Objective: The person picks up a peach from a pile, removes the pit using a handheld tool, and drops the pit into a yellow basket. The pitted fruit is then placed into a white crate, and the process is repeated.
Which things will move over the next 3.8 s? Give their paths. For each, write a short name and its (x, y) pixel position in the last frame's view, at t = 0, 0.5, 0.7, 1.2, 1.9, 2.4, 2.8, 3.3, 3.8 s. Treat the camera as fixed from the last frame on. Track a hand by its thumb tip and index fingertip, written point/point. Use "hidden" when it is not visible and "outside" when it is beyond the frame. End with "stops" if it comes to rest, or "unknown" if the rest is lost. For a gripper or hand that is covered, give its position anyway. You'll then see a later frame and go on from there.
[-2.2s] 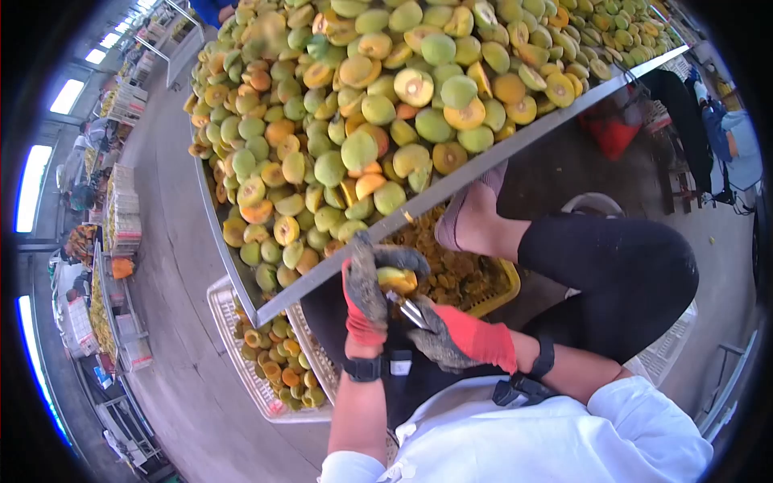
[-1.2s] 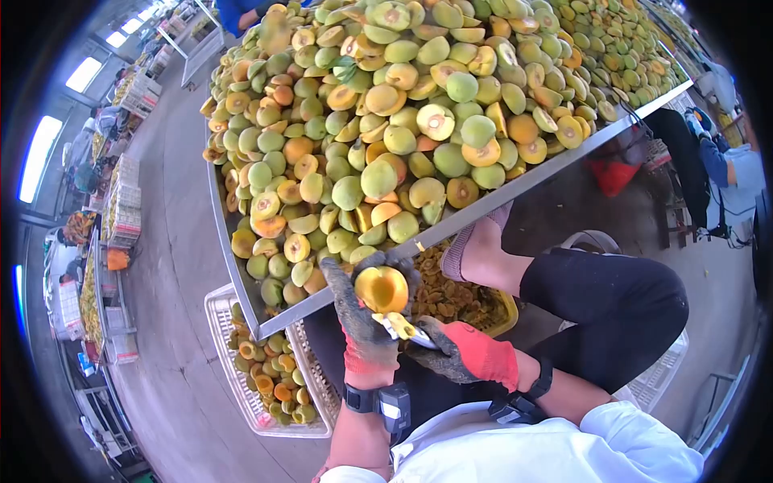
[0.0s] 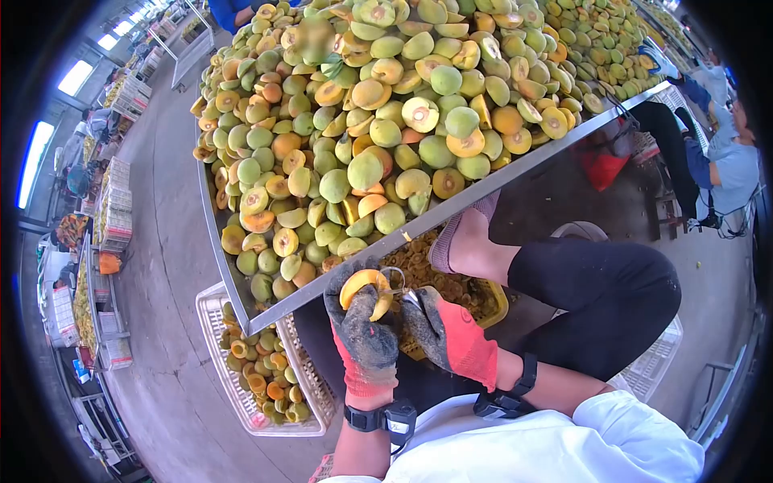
metal loop pitting tool: (406, 293) (412, 293) (403, 303) (413, 304) (405, 304) (408, 320) (403, 325) (399, 331) (401, 334)
yellow-orange peach half: (366, 292) (254, 339) hidden hidden hidden hidden hidden hidden hidden
yellow-green peach half: (254, 200) (254, 200) (254, 200) (252, 199) (355, 287) (386, 304) (382, 305) (375, 307) (382, 304)
left hand: (367, 295)/(352, 270) (250, 341)/(239, 322) (219, 354)/(209, 347) (253, 201)/(241, 202) (337, 278)/(343, 253) (333, 286)/(379, 273) (328, 296)/(380, 281) (339, 306)/(370, 279) (337, 302)/(376, 281)
right hand: (414, 322)/(408, 305) (437, 293)/(418, 295) (432, 301)/(415, 302) (423, 302)/(411, 309) (438, 312)/(416, 302) (415, 348)/(406, 326) (414, 353)/(406, 328) (412, 324)/(393, 349) (405, 348)/(393, 344)

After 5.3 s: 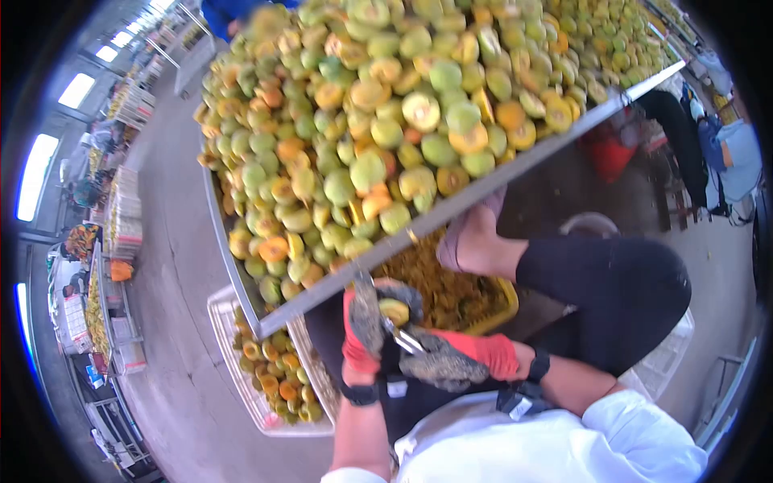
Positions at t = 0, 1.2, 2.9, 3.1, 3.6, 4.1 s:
metal loop pitting tool: (402, 338) (408, 298) (431, 289) (419, 295) (420, 296) (404, 305)
yellow-green peach half: (393, 312) (355, 303) (369, 357) (288, 358) hidden hidden
orange peach half: (274, 249) (274, 249) (274, 249) (274, 249) (275, 246) (323, 296)
left hand: (359, 286)/(407, 303) (329, 306)/(350, 279) (327, 337)/(376, 346) (261, 355)/(277, 347) (267, 254)/(256, 238) (287, 279)/(328, 273)
right hand: (418, 349)/(409, 363) (428, 308)/(411, 306) (435, 298)/(431, 307) (439, 293)/(422, 300) (433, 300)/(427, 301) (415, 326)/(407, 318)

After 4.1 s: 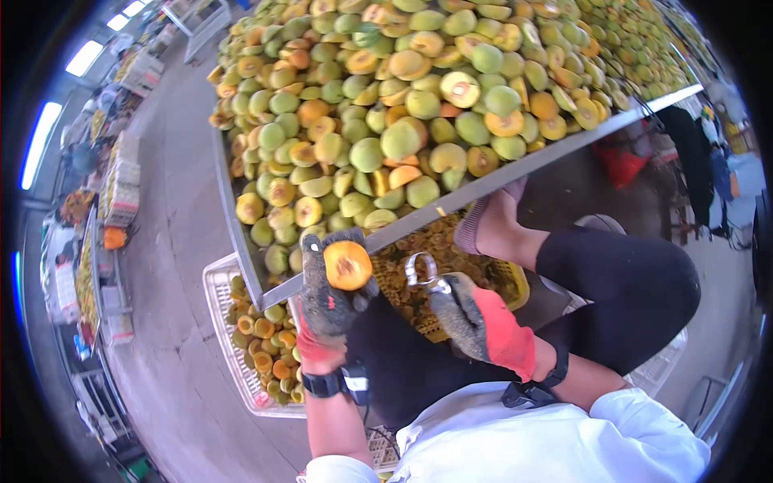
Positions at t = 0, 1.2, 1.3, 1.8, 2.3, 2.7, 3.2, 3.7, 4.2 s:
metal loop pitting tool: (434, 281) (426, 320) (426, 321) (421, 319) (442, 262) (445, 270) (454, 263) (441, 276) (440, 280)
orange peach half: (347, 266) (424, 294) (428, 292) (422, 287) (435, 273) (419, 281) (413, 292) (422, 293) (424, 299)
left hand: (311, 243)/(354, 241) (356, 278)/(406, 269) (367, 268)/(413, 271) (365, 259)/(416, 262) (420, 288)/(400, 242) (429, 300)/(402, 262) (377, 289)/(380, 267) (400, 294)/(391, 273) (389, 293)/(393, 277)
right hand: (444, 304)/(434, 295) (435, 345)/(426, 349) (434, 346)/(426, 348) (429, 349)/(420, 347) (458, 278)/(434, 292) (449, 296)/(446, 283) (457, 282)/(453, 276) (455, 307)/(449, 291) (455, 305)/(452, 292)

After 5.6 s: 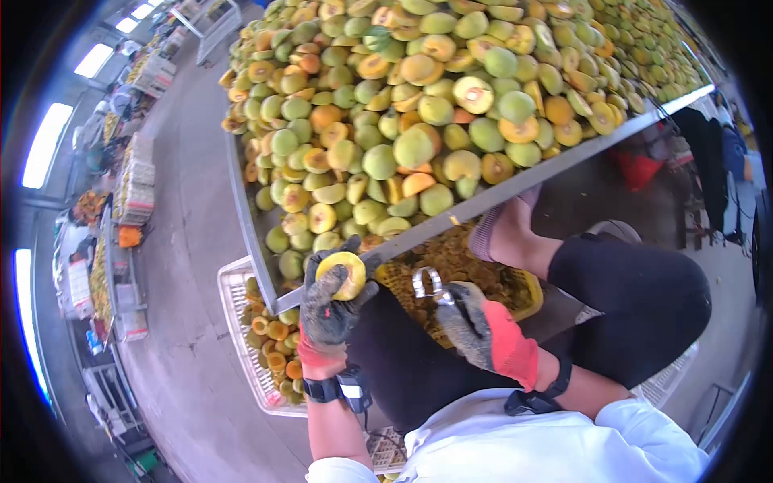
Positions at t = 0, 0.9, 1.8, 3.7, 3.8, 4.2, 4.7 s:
metal loop pitting tool: (438, 293) (443, 319) (438, 329) (454, 288) (443, 301) (458, 285) (446, 292)
yellow-green peach half: (342, 275) (435, 300) (430, 306) (418, 307) (416, 308) (417, 323) hidden
left hand: (336, 270)/(338, 252) (374, 284)/(428, 269) (372, 290)/(428, 280) (418, 306)/(408, 282) (416, 306)/(407, 283) (415, 321)/(404, 297) (228, 295)/(224, 281)
right hand: (452, 315)/(451, 298) (450, 344)/(444, 320) (438, 356)/(432, 347) (475, 293)/(455, 293) (468, 308)/(448, 306) (465, 301)/(455, 298) (466, 295)/(445, 304)

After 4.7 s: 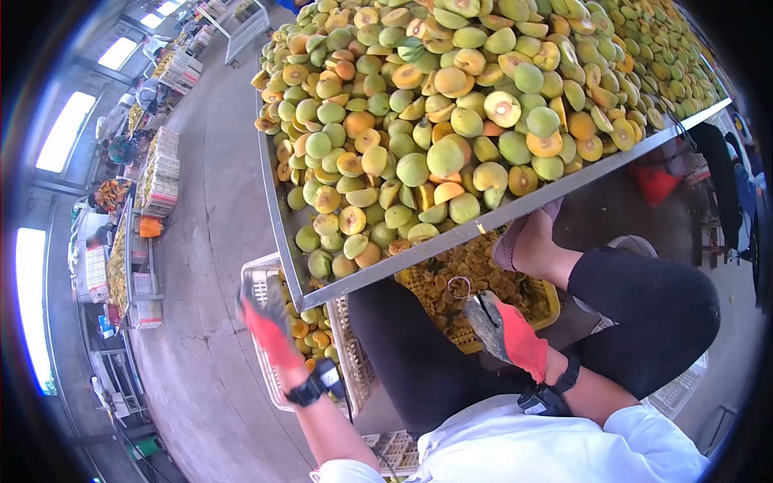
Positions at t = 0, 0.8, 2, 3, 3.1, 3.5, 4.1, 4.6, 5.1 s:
metal loop pitting tool: (470, 297) (471, 294) (467, 332) (467, 326) (467, 323) (474, 287) (480, 283) (477, 294) (483, 286)
yellow-green peach half: (326, 199) (392, 265) (451, 307) (464, 299) (466, 295) (414, 259) (443, 287) (448, 290) (296, 319)
left hand: (256, 289)/(252, 275) (375, 249)/(394, 241) (402, 287)/(459, 284) (430, 266)/(478, 280) (432, 261)/(480, 277) (395, 255)/(405, 235) (429, 278)/(437, 259) (437, 290)/(437, 273) (289, 323)/(284, 305)
right hand: (489, 301)/(468, 309) (476, 319)/(470, 303) (464, 358)/(461, 350) (481, 347)/(462, 355) (481, 344)/(464, 354) (486, 315)/(469, 313) (489, 301)/(476, 292) (482, 308)/(473, 306) (504, 284)/(489, 287)

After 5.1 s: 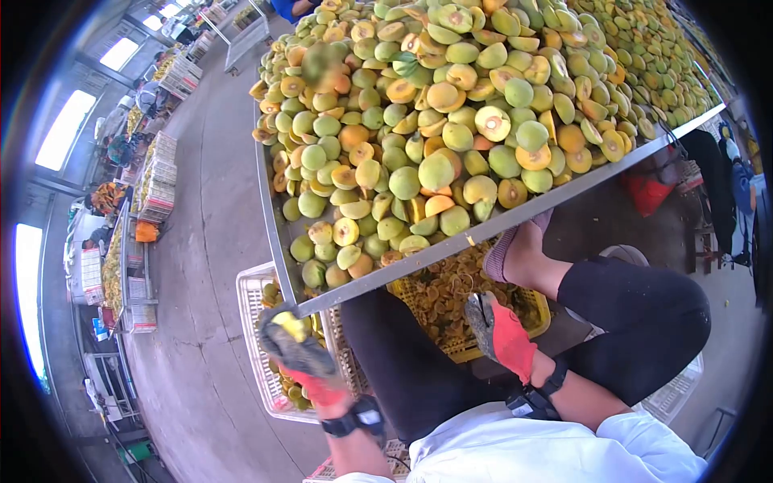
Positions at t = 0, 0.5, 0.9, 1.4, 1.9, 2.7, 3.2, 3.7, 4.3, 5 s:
metal loop pitting tool: (472, 296) (471, 305) (467, 312) (469, 300) (459, 312) (461, 324) (463, 325) (464, 325) (459, 323) (452, 321)
yellow peach half: (345, 231) (364, 246) (383, 262) (416, 289) (441, 290) (445, 289) (448, 286) (448, 284) (447, 290) (444, 298)
left hand: (283, 330)/(278, 313) (346, 236)/(319, 223) (350, 238)/(329, 222) (365, 265)/(422, 260) (393, 277)/(442, 271) (430, 272)/(450, 278) (435, 273)/(452, 277) (434, 274)/(449, 277) (422, 269)/(456, 281) (408, 263)/(458, 284)
right hand: (494, 294)/(479, 297) (501, 264)/(485, 262) (513, 245)/(499, 237) (482, 313)/(465, 314) (462, 343)/(461, 321) (470, 326)/(448, 349) (465, 339)/(451, 341) (457, 354)/(447, 336) (464, 334)/(446, 343) (452, 358)/(446, 340)

